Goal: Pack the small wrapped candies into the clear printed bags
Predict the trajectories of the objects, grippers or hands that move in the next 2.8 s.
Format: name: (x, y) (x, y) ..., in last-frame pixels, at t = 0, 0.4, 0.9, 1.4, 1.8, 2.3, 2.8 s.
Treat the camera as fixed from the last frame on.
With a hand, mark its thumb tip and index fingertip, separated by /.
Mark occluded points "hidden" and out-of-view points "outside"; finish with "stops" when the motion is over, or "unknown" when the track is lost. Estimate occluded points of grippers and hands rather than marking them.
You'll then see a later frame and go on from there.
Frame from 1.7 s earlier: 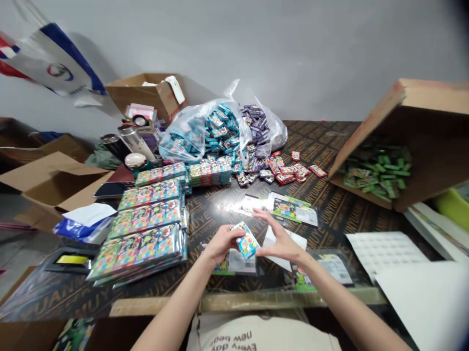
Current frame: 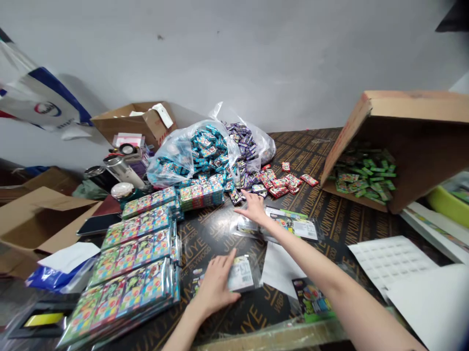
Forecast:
clear printed bag: (226, 277) (220, 284) (220, 284) (231, 283) (225, 274) (221, 282) (214, 300)
purple wrapped candy: (237, 197) (237, 215) (260, 263) (262, 275) hidden hidden hidden
red wrapped candy: hidden hidden hidden hidden (281, 192) (288, 196) (260, 263)
left hand: (237, 297)/(237, 251) (228, 251)/(225, 240) (252, 270)/(253, 265) (240, 298)/(238, 252) (236, 288)/(236, 247) (236, 297)/(235, 255) (262, 263)/(263, 263)
right hand: (237, 209)/(242, 193) (242, 208)/(239, 209) (265, 285)/(260, 245) (263, 302)/(257, 255) (263, 225)/(265, 206) (274, 199)/(268, 194) (268, 282)/(262, 240)

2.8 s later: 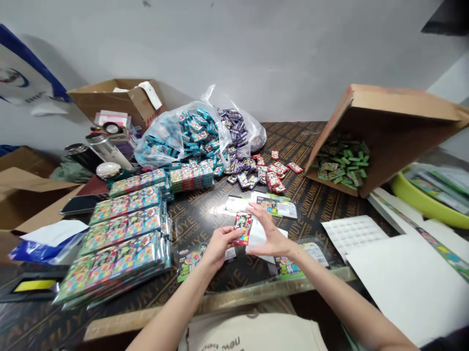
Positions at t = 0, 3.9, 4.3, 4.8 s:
clear printed bag: (202, 258) hidden (209, 263) (213, 263)
green wrapped candy: hidden (316, 193) (250, 254) (251, 245)
right hand: (249, 245)/(246, 211) (311, 206)/(311, 183) (251, 281)/(244, 234) (253, 260)/(252, 231)

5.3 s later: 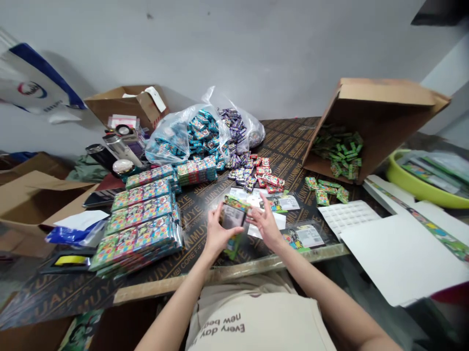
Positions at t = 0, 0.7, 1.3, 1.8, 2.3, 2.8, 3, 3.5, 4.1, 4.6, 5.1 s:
clear printed bag: (233, 227) (244, 234) (249, 233) (249, 234) (249, 233) (247, 233) (248, 235) (245, 235) (209, 242) (232, 236) (231, 238)
small white sticker sheet: (270, 225) (270, 225) (270, 225) (270, 225) (266, 227) (268, 227) (268, 227) (268, 227) (260, 229) (260, 227) (257, 230)
left hand: (239, 227)/(224, 205) (236, 213)/(235, 210) (242, 216)/(241, 218) (242, 216)/(244, 221) (242, 216)/(246, 219) (240, 217)/(241, 220) (240, 219)/(243, 221) (238, 220)/(243, 213) (228, 256)/(236, 236) (226, 216)/(228, 209) (227, 218)/(229, 217)
right hand: (253, 211)/(259, 194) (253, 209)/(252, 202) (254, 211)/(253, 212) (277, 208)/(276, 207) (272, 216)/(272, 217) (263, 200)/(266, 202) (247, 213)/(250, 213) (250, 204)/(249, 200) (255, 211)/(254, 212) (252, 204)/(254, 199) (242, 210)/(238, 200)

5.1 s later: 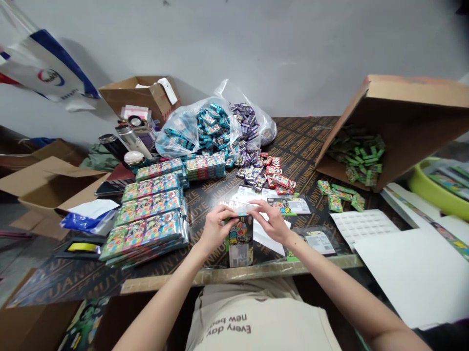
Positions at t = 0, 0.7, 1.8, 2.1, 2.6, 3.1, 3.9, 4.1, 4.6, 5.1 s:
clear printed bag: (240, 240) (240, 241) (203, 162) stops
small white sticker sheet: (269, 235) (269, 235) (276, 208) (274, 208) (266, 217) (262, 226) (264, 223) (268, 235) (259, 230) (278, 223)
clear printed bag: (309, 245) (309, 245) (309, 245) (309, 245) (309, 245) (309, 245) (309, 245) (309, 245) (305, 241) (313, 226)
left hand: (237, 219)/(240, 218) (239, 220)/(234, 221) (233, 168)/(230, 161) (263, 203)/(259, 191) (250, 222)/(236, 205) (253, 233)/(237, 210) (254, 220)/(251, 221) (255, 223)/(252, 228) (246, 218)/(241, 219) (265, 210)/(260, 211)
right hand: (254, 212)/(250, 201) (234, 216)/(240, 216) (292, 212)/(286, 210) (292, 217)/(284, 210) (280, 220)/(284, 208) (281, 219)/(281, 207) (278, 222)/(278, 223) (280, 225)/(278, 226) (292, 235)/(293, 216) (312, 216)/(314, 212)

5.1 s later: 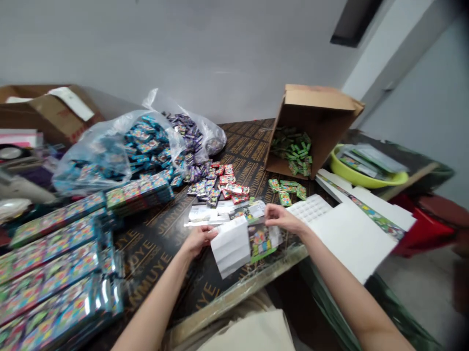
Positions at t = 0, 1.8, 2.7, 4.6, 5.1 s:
small white sticker sheet: (231, 246) hidden (240, 239) stops
stack of clear printed bags: hidden hidden (272, 198) (230, 213) (230, 213)
stack of clear printed bags: hidden hidden hidden (358, 153) (301, 166)

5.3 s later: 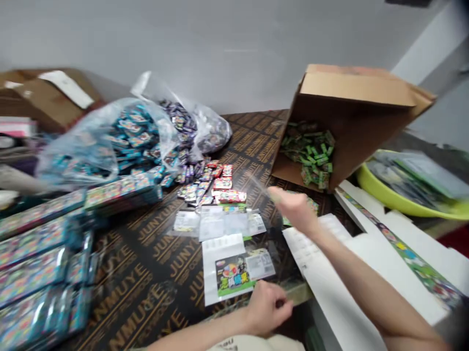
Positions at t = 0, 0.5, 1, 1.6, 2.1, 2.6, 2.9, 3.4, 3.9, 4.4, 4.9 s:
stack of clear printed bags: (262, 190) (221, 219) (215, 224) stops
clear printed bag: hidden hidden outside outside outside outside outside (127, 317) (132, 337) outside outside
left hand: (289, 306)/(284, 318) (191, 290)/(193, 296) (86, 344)/(138, 318) outside/(140, 321) outside/(121, 329) outside/(128, 335) (94, 347)/(125, 329) (109, 323)/(118, 325) (123, 334)/(140, 302) (104, 334)/(116, 316) (111, 336)/(121, 323)
right hand: (256, 210)/(251, 207) (216, 224)/(209, 216) (98, 344)/(110, 298) outside/(127, 295) (118, 323)/(143, 275) outside/(124, 321) (119, 318)/(139, 276) (126, 347)/(136, 314) (150, 297)/(149, 283) (149, 303)/(142, 297) (134, 324)/(140, 311)

